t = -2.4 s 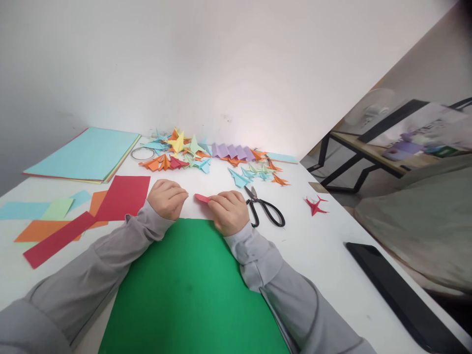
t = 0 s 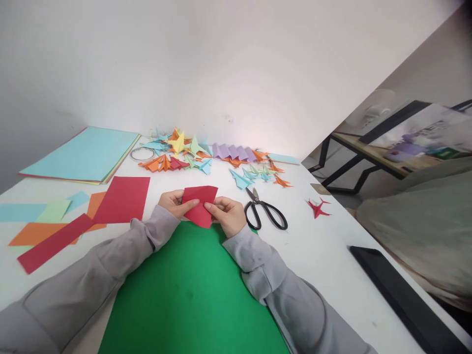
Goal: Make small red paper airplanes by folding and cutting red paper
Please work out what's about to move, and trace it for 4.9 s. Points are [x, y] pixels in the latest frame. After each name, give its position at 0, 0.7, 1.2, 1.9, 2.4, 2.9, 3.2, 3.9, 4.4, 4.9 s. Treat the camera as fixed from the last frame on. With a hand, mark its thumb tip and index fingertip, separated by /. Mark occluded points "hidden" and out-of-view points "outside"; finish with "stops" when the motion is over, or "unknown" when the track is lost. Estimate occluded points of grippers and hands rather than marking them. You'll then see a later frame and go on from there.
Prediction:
small folded red paper: [201, 206] [202, 202] [204, 203] [206, 203] [206, 205] [208, 199] [204, 202] [202, 201] [204, 205] [203, 212]
left hand: [202, 199]/[198, 194] [201, 199]/[197, 200] [201, 200]/[197, 200] [196, 199]/[194, 194] [193, 201]/[194, 195] [202, 205]/[198, 201] [206, 213]/[200, 192] [204, 205]/[197, 203] [203, 202]/[197, 207] [201, 203]/[199, 208]
right hand: [203, 206]/[206, 204] [209, 203]/[211, 201] [209, 203]/[210, 201] [212, 202]/[214, 199] [215, 205]/[215, 201] [214, 205]/[215, 206] [210, 206]/[212, 208] [204, 205]/[203, 210] [200, 211]/[201, 208] [203, 207]/[204, 207]

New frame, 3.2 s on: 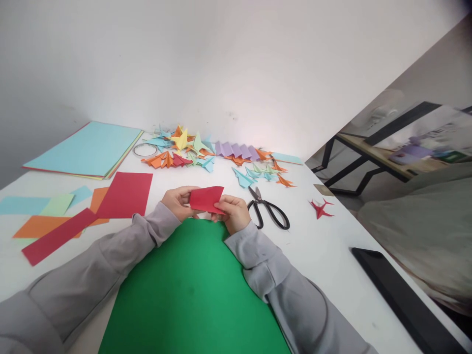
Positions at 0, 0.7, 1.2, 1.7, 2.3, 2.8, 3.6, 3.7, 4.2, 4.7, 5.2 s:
small folded red paper: [206, 200] [205, 198] [207, 203] [206, 210] [205, 213] [206, 210] [208, 227] [207, 231] [208, 228] [212, 218] [215, 218]
left hand: [209, 210]/[203, 189] [207, 202]/[200, 200] [206, 199]/[200, 204] [204, 200]/[201, 206] [204, 201]/[202, 204] [206, 202]/[201, 204] [213, 215]/[202, 219] [213, 217]/[200, 221] [215, 221]/[203, 222] [216, 219]/[203, 222] [217, 218]/[203, 227]
right hand: [213, 204]/[215, 206] [207, 202]/[205, 207] [203, 208]/[204, 206] [206, 204]/[207, 204] [206, 205]/[208, 204] [209, 203]/[210, 205] [206, 203]/[213, 218] [204, 206]/[213, 220] [204, 204]/[210, 214] [213, 195]/[217, 207] [213, 195]/[218, 206]

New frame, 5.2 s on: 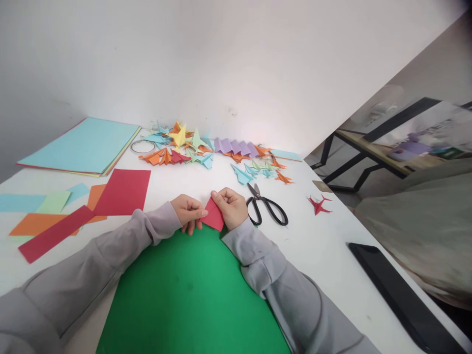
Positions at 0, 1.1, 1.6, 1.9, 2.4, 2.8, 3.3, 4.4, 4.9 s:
small folded red paper: [213, 214] [211, 203] [206, 197] [206, 196] [204, 198] [204, 197] [200, 209] stops
left hand: [215, 214]/[202, 224] [209, 204]/[200, 201] [201, 194]/[198, 195] [201, 198]/[200, 198] [200, 200]/[203, 203] [194, 195]/[198, 200] [205, 204]/[198, 209] [192, 182]/[192, 202] [204, 201]/[196, 200]
right hand: [211, 191]/[217, 203] [218, 188]/[221, 196] [212, 197]/[216, 195] [211, 197]/[214, 194] [210, 196]/[213, 193] [210, 197]/[214, 196] [201, 211]/[205, 206] [207, 204]/[210, 204] [206, 204]/[209, 204]

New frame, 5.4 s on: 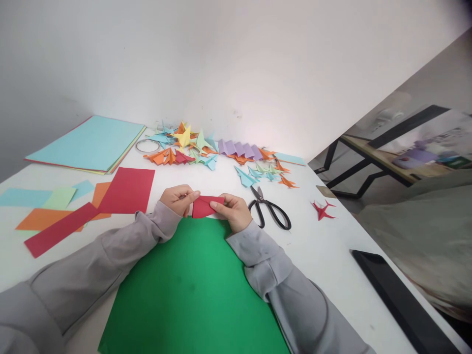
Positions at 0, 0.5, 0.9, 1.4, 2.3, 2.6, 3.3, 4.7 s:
small folded red paper: [204, 206] [203, 216] [203, 206] [206, 209] [201, 199] [207, 201] [205, 217] [210, 215]
left hand: [200, 192]/[194, 205] [209, 208]/[204, 213] [208, 199]/[201, 204] [210, 204]/[201, 212] [205, 191]/[196, 198] [202, 192]/[203, 181] [207, 201]/[204, 197] [206, 206]/[195, 199]
right hand: [210, 204]/[214, 206] [206, 212]/[213, 213] [211, 200]/[216, 206] [210, 201]/[216, 211] [208, 202]/[212, 211] [214, 198]/[212, 211] [208, 205]/[209, 209] [220, 200]/[220, 195]

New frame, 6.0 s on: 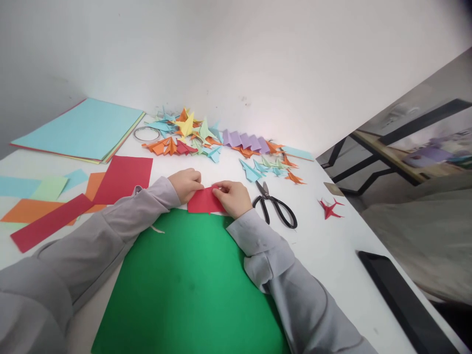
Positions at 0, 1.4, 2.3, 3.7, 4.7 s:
left hand: [197, 187]/[201, 192] [203, 191]/[200, 191] [205, 191]/[200, 191] [198, 191]/[206, 191] [203, 203]/[209, 198]
right hand: [215, 190]/[210, 188] [214, 199]/[204, 198] [214, 199]/[204, 200] [217, 201]/[203, 200] [219, 201]/[208, 196]

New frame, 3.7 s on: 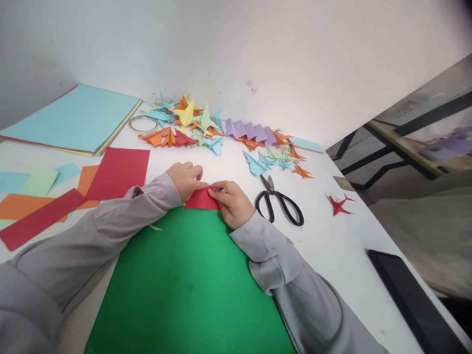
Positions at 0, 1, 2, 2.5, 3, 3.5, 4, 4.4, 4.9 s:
small folded red paper: [202, 199] [213, 199] [211, 199] [205, 195] [207, 196] [203, 200] stops
left hand: [198, 186]/[207, 186] [203, 199]/[210, 193] [202, 196]/[209, 191] [205, 206]/[211, 192] unknown
right hand: [217, 197]/[203, 195] [220, 197]/[208, 191] [214, 206]/[222, 204] [210, 203]/[216, 200] [215, 192]/[219, 195] [207, 187]/[213, 189] [204, 192]/[218, 199] [205, 189]/[223, 198] [205, 188]/[213, 198]

